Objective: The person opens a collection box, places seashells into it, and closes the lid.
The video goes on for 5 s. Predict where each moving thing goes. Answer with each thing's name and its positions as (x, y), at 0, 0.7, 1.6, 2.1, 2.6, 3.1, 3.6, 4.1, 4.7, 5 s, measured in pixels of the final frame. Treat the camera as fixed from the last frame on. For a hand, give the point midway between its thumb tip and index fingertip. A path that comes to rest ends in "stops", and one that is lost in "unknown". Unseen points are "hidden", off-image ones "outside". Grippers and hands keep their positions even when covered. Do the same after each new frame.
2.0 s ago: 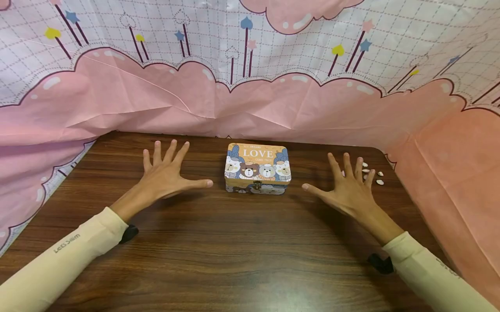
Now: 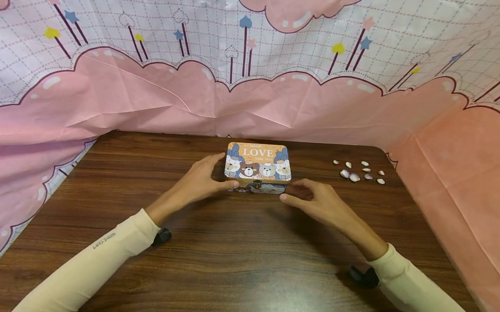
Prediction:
left hand: (235, 167) (238, 170) (240, 171) (241, 169) (240, 168) (240, 168) (240, 165) (241, 159) (240, 152) (238, 151)
right hand: (288, 190) (272, 197) (266, 197) (268, 195) (268, 193) (268, 192) (268, 191) (284, 184) (299, 160) (299, 157)

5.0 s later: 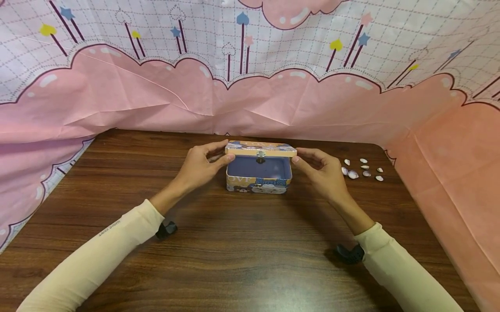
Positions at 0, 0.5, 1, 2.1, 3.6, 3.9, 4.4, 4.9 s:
left hand: (236, 149) (234, 147) (233, 142) (231, 131) (233, 145) (232, 153) (232, 164) (233, 172)
right hand: (297, 155) (298, 151) (300, 143) (297, 127) (299, 143) (308, 148) (322, 154) (336, 162)

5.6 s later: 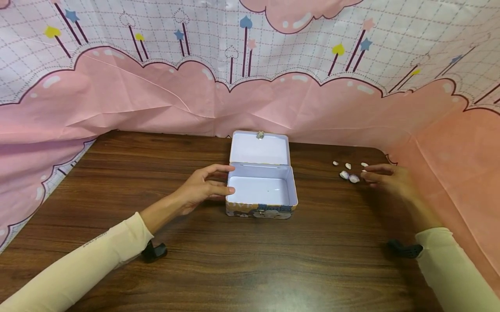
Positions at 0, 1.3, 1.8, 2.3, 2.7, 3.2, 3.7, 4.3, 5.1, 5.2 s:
small white seashell: (381, 182) (381, 182) (379, 182) (380, 182) (381, 181) (380, 175) (368, 168) (351, 164) (330, 164) (325, 164)
right hand: (363, 170) (380, 183) (381, 183) (381, 183) (381, 182) (380, 176) (370, 167) (352, 164) (330, 164) (324, 164)

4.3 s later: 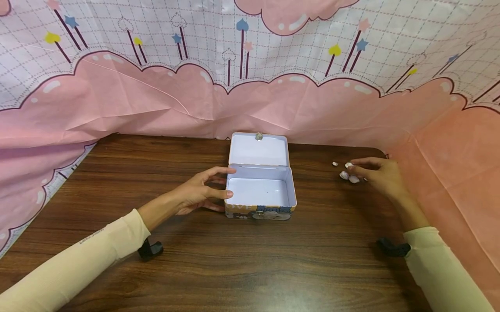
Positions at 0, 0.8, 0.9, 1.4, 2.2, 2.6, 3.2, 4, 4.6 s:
small white seashell: (350, 165) (329, 164) (323, 165) (301, 167) (279, 165) (269, 169) (262, 167) (250, 188) (250, 188)
right hand: (351, 164) (329, 164) (323, 165) (301, 168) (281, 167) (271, 171) (264, 169) (272, 167) (287, 165)

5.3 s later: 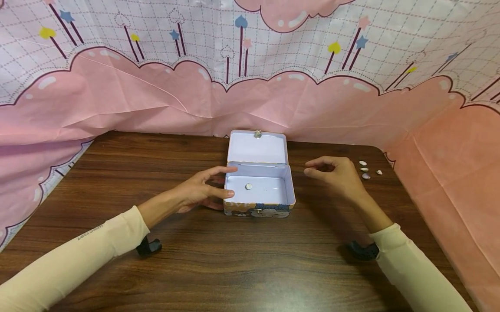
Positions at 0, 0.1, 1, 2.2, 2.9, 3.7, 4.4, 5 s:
larger white and lilac seashell: (352, 177) (352, 177) (352, 177) (352, 177) (352, 177) (354, 172) (348, 171) (339, 169)
right hand: (307, 168) (311, 168) (347, 164) (354, 177) (353, 177) (355, 172) (348, 171) (339, 169)

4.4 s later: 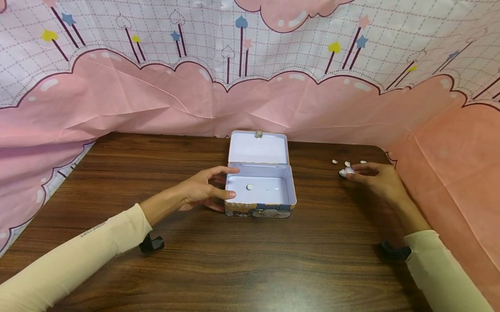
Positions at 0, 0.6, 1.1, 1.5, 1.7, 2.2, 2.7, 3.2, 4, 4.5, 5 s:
larger white and lilac seashell: (349, 171) (340, 168) (325, 168) (311, 166) (306, 166) (292, 163) (282, 163) (270, 168) (258, 185) (247, 187) (247, 187)
right hand: (350, 170) (340, 169) (325, 169) (312, 168) (306, 167) (292, 165) (284, 165) (272, 169) (265, 171) (274, 170) (293, 167)

